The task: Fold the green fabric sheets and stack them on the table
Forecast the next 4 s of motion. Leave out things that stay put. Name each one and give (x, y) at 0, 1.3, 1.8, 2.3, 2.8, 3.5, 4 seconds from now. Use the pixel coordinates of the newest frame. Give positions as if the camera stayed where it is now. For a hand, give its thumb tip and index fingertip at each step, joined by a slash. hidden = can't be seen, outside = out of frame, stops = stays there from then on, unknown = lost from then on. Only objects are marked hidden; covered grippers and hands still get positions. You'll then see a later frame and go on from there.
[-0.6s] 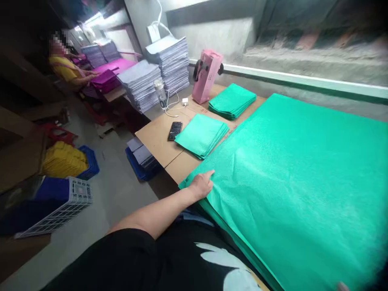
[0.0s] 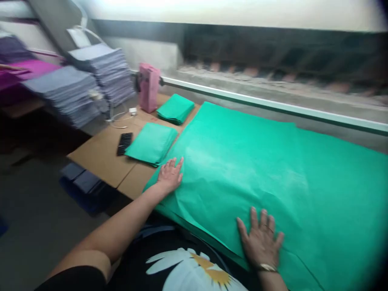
green fabric sheet: (242, 182) (239, 158) (242, 172) (232, 163) (212, 159) (207, 165) (215, 158)
left hand: (181, 174)/(183, 159) (191, 170)/(193, 156) (193, 170)/(189, 156) (192, 168)/(189, 154) (190, 160)/(190, 157) (182, 158)/(184, 160) (182, 157)/(184, 159)
right hand: (241, 220)/(255, 210) (291, 154)/(300, 154) unknown

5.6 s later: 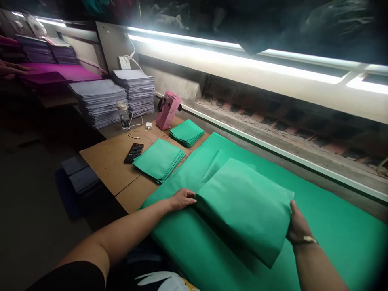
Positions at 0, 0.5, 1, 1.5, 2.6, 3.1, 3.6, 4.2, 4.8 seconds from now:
green fabric sheet: (242, 202) (231, 201) (226, 201) (228, 200) (227, 199) (225, 200) (217, 229) (226, 207) (227, 209)
left hand: (196, 201)/(196, 201) (198, 202)/(197, 183) (196, 190)/(196, 177) (211, 200)/(212, 191) (190, 212)/(201, 201) (202, 188)/(209, 185) (185, 220)/(193, 217) (200, 193)/(194, 194) (214, 191)/(220, 179)

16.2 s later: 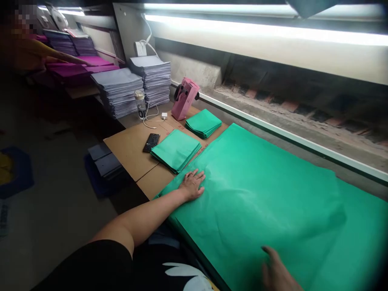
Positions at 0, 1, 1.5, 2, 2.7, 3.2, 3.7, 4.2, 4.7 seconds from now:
green fabric sheet: (255, 206) (228, 186) (227, 183) (225, 179) (225, 188) (259, 203) (248, 194) (246, 195) (244, 193)
left hand: (203, 189)/(206, 177) (195, 180)/(197, 182) (193, 178)/(195, 181) (194, 175)/(197, 174) (198, 173)/(203, 167) (208, 187)/(209, 199) (218, 184)/(218, 186) (211, 190)/(210, 173) (217, 185)/(216, 168)

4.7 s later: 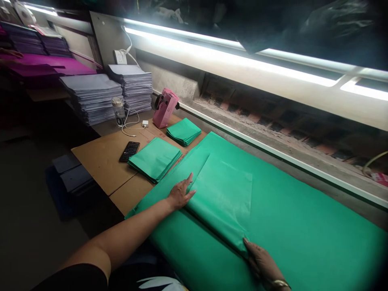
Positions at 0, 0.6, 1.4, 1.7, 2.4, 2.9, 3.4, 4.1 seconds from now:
green fabric sheet: (219, 198) (223, 198) (220, 201) (222, 202) (225, 214) (220, 208) stops
left hand: (195, 192)/(193, 175) (198, 209)/(200, 195) (184, 195)/(199, 193) (195, 189)/(202, 186) (193, 200)/(186, 203) (194, 194)/(189, 196) (212, 193)/(213, 180) (210, 188)/(213, 179)
right hand: (243, 237)/(247, 254) (184, 225)/(192, 210) (247, 180)/(253, 178) (250, 197)/(252, 190) (254, 256)/(246, 252) (251, 238)/(246, 247) (250, 239)/(247, 252) (237, 203)/(245, 201)

